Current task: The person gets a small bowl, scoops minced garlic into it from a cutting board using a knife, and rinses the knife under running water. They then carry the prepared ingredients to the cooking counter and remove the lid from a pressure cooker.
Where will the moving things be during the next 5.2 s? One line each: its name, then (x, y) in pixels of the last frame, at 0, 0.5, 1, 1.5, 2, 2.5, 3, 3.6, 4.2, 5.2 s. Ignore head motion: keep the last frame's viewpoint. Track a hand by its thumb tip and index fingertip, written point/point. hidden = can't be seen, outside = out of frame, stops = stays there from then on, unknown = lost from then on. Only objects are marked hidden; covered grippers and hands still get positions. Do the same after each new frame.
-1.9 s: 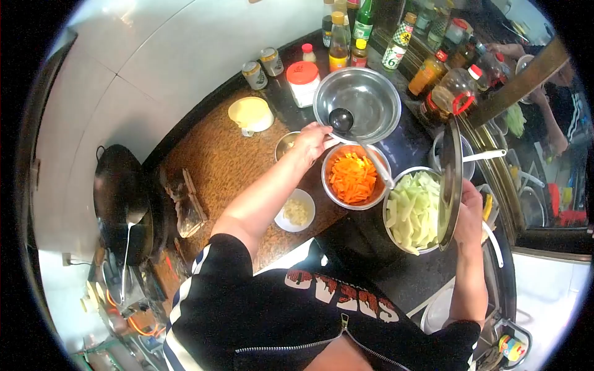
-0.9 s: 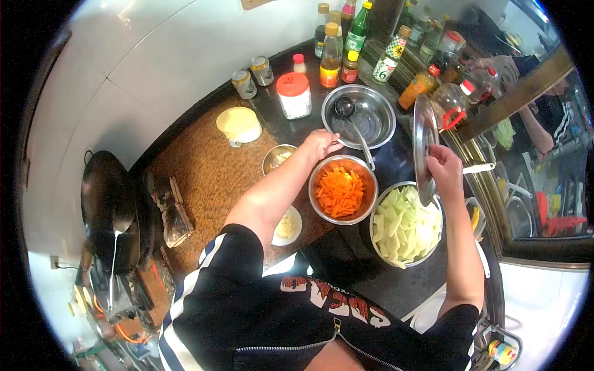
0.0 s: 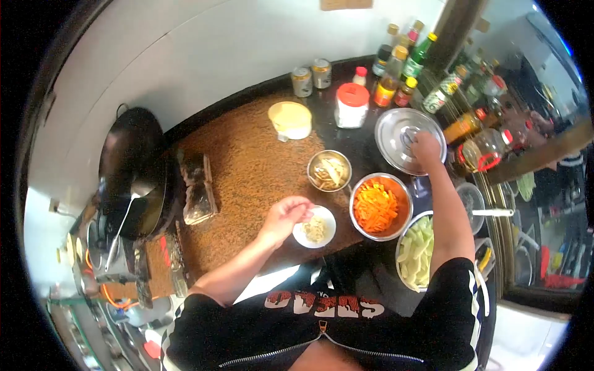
black wok: (135, 172) (135, 172) (135, 172) (135, 172) (135, 172) (133, 177) (130, 184) stops
left hand: (303, 206)/(310, 203) (265, 227)/(271, 226) (274, 248)/(279, 248) (224, 279)/(228, 277) (147, 300)/(156, 294) (133, 301)/(140, 297) (135, 308)/(144, 306) (153, 327)/(156, 325) outside outside
right hand: (416, 142)/(417, 141) (412, 145)/(415, 137) (327, 247)/(321, 237) (303, 291)/(299, 285) (252, 302)/(252, 298) (207, 313)/(208, 308) (201, 303)/(201, 299) (173, 317)/(173, 314) (149, 349)/(149, 348) (128, 349)/(129, 349)

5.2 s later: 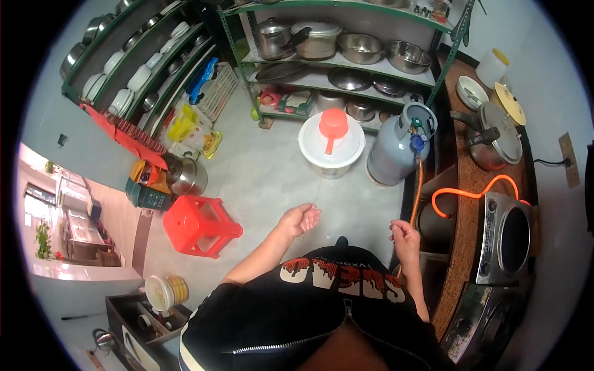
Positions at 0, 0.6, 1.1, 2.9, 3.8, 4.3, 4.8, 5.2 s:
large steel wok lid: (281, 71) (281, 71) (281, 71) (373, 116) (490, 298) (525, 324) outside outside
left hand: (309, 204)/(314, 207) (283, 120)/(287, 124) (270, 76)/(278, 81) (312, 109)/(319, 110) (437, 215)/(439, 227) (413, 176)/(412, 179) (410, 174)/(409, 177) (411, 191)/(409, 194)
right hand: (394, 227)/(392, 224) (379, 161)/(379, 161) (344, 128)/(347, 131) (383, 133)/(380, 131) (491, 303)/(493, 290) unknown

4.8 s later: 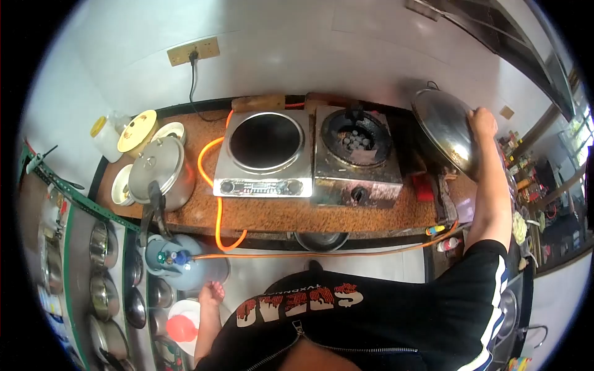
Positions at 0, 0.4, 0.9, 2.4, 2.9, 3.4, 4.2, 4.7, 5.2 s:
large steel wok lid: (445, 132) (443, 123) (443, 120) (427, 117) stops
pressure cooker lid: (156, 169) (156, 169) (156, 169) (156, 170) (154, 171) (157, 141) (174, 123) (159, 133) (158, 134)
pressure cooker pot: (175, 190) (175, 190) (175, 190) (174, 187) (174, 191) (167, 184) (171, 179) (169, 183) (167, 185)
left hand: (210, 281)/(212, 282) (225, 278)/(228, 277) (226, 274)/(228, 274) (147, 233)/(141, 233) (159, 223)/(148, 221) (157, 219)/(152, 221) (160, 224)/(152, 223) stops
right hand: (470, 111)/(478, 115) (465, 115)/(469, 117) (458, 113)/(464, 115) (154, 208)/(152, 218) (155, 208)/(162, 210) (152, 183)/(157, 185) (160, 168)/(162, 169) (150, 175)/(154, 177) (151, 176)/(154, 178)

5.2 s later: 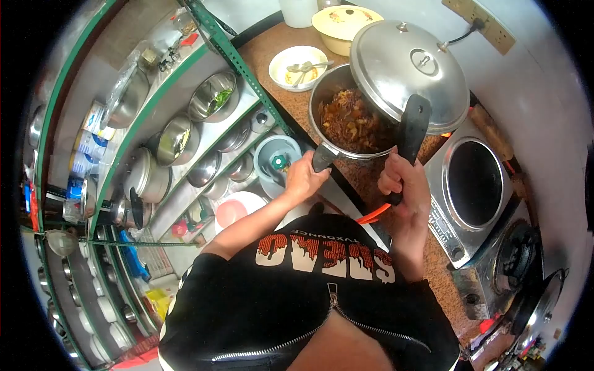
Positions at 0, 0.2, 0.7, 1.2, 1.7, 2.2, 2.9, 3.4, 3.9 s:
pressure cooker lid: (410, 76) (419, 78) (438, 85) (459, 92) (454, 90) (453, 91) (470, 102) (470, 103) (465, 101)
pressure cooker pot: (354, 113) (356, 112) (363, 111) stops
right hand: (396, 155)/(393, 155) (401, 155)/(400, 155) (417, 155)/(417, 157) (435, 153)/(433, 155) (431, 156)/(431, 160) (430, 156)/(428, 157) (443, 158)/(441, 160) (441, 160)/(440, 162) (437, 158)/(435, 159)

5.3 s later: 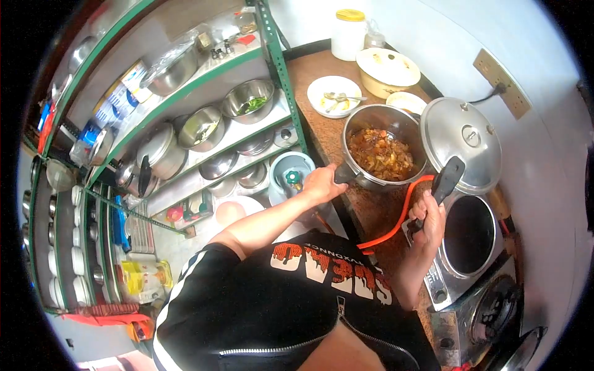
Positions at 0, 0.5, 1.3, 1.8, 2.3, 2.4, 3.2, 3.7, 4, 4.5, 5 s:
pressure cooker lid: (461, 146) (472, 156) (396, 137) (373, 141) (374, 147) (376, 148) (383, 138) (384, 138) (384, 137) (374, 127) (321, 53)
pressure cooker pot: (383, 147) (385, 147) (365, 158) (355, 162) (356, 168) (357, 169) (371, 170) (370, 170) (369, 169) (369, 152) (369, 152)
left hand: (345, 187)/(336, 174) (345, 186)/(336, 174) (344, 190)/(335, 180) (347, 193)/(336, 181) (348, 193)/(336, 180) (348, 195)/(337, 181) (350, 190)/(339, 174) (350, 190)/(339, 170) (349, 178)/(341, 178) (324, 142)/(325, 149) (274, 170)/(275, 174)
right hand: (428, 191)/(428, 195) (436, 196)/(437, 198) (388, 186)/(392, 201) (371, 196)/(363, 197) (375, 194)/(364, 197) (376, 194)/(365, 197) (375, 192)/(378, 199) (375, 190)/(377, 197) (375, 190)/(375, 196) (366, 187)/(370, 192) (325, 103)/(330, 107)

